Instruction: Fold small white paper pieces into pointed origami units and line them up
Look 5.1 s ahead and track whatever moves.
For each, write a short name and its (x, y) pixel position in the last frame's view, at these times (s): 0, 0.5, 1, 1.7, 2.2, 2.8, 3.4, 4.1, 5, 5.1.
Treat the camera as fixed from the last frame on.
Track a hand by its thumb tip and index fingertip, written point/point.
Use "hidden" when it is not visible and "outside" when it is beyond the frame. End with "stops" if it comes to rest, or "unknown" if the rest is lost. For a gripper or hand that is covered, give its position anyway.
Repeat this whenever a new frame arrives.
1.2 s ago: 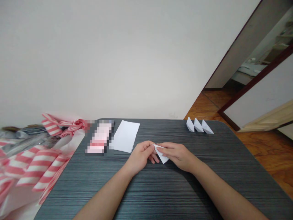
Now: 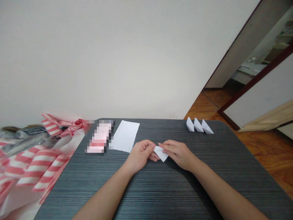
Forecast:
left hand: (157, 144)/(157, 148) (157, 146)/(158, 149) (158, 146)/(160, 149) (157, 147)/(161, 152) (156, 145)/(160, 151) (157, 146)/(161, 151) (158, 146)/(162, 151) (160, 151)/(161, 160) (157, 146)/(159, 154) (157, 147)/(158, 155)
right hand: (165, 151)/(157, 146) (165, 149)/(160, 146) (164, 154)/(158, 143) (166, 153)/(156, 149) (164, 154)/(156, 152) (165, 150)/(161, 152) (164, 150)/(163, 154) (163, 152)/(164, 158) (165, 149)/(166, 157) (165, 149)/(166, 156)

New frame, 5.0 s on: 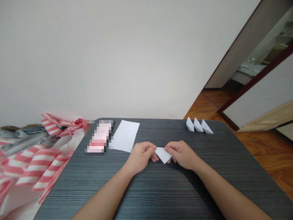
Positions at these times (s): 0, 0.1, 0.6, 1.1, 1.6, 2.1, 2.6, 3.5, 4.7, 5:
folded white paper: (163, 155) (163, 155) (164, 153) (163, 153) (162, 152) (160, 151) (163, 151) (160, 160) (160, 153) (158, 151)
left hand: (157, 146)/(159, 154) (157, 147)/(158, 155) (156, 145)/(157, 151) (154, 143)/(156, 151) (154, 142)/(156, 148) (153, 142)/(154, 148) (155, 145)/(160, 143) (158, 148)/(159, 154) (160, 152)/(158, 155) (158, 148)/(158, 151)
right hand: (165, 149)/(166, 157) (165, 149)/(166, 156) (167, 147)/(169, 157) (167, 147)/(169, 157) (167, 147)/(169, 155) (167, 148)/(160, 145) (168, 146)/(168, 149) (163, 155)/(169, 160) (164, 150)/(166, 156) (165, 162)/(163, 149)

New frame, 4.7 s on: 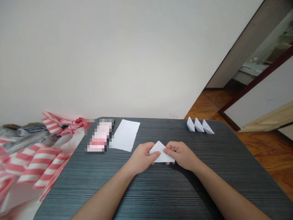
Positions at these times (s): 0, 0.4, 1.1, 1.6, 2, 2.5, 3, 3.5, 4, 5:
left hand: (160, 152)/(159, 155) (159, 148)/(158, 151) (159, 150)/(159, 154) (160, 150)/(163, 148) (158, 147)/(160, 151) (161, 151)/(160, 151) (160, 151)/(160, 152) (158, 146)/(158, 150) (157, 144)/(157, 149) (159, 147)/(160, 150)
right hand: (164, 150)/(166, 156) (165, 162)/(163, 148) (166, 154)/(164, 157) (168, 148)/(167, 152) (167, 149)/(167, 149) (166, 149)/(163, 143) (164, 153)/(168, 158) (167, 149)/(170, 156) (168, 147)/(171, 155) (165, 151)/(166, 155)

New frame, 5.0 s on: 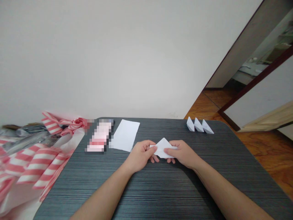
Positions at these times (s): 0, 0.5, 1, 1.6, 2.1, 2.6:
left hand: (158, 147)/(160, 149) (153, 142)/(153, 139) (157, 147)/(158, 142) (158, 147)/(157, 149) (159, 150)/(160, 150) (157, 146)/(157, 147)
right hand: (165, 151)/(166, 154) (172, 140)/(167, 149) (169, 151)/(166, 151) (166, 151)/(163, 142) (165, 150)/(163, 153) (166, 158)/(161, 151)

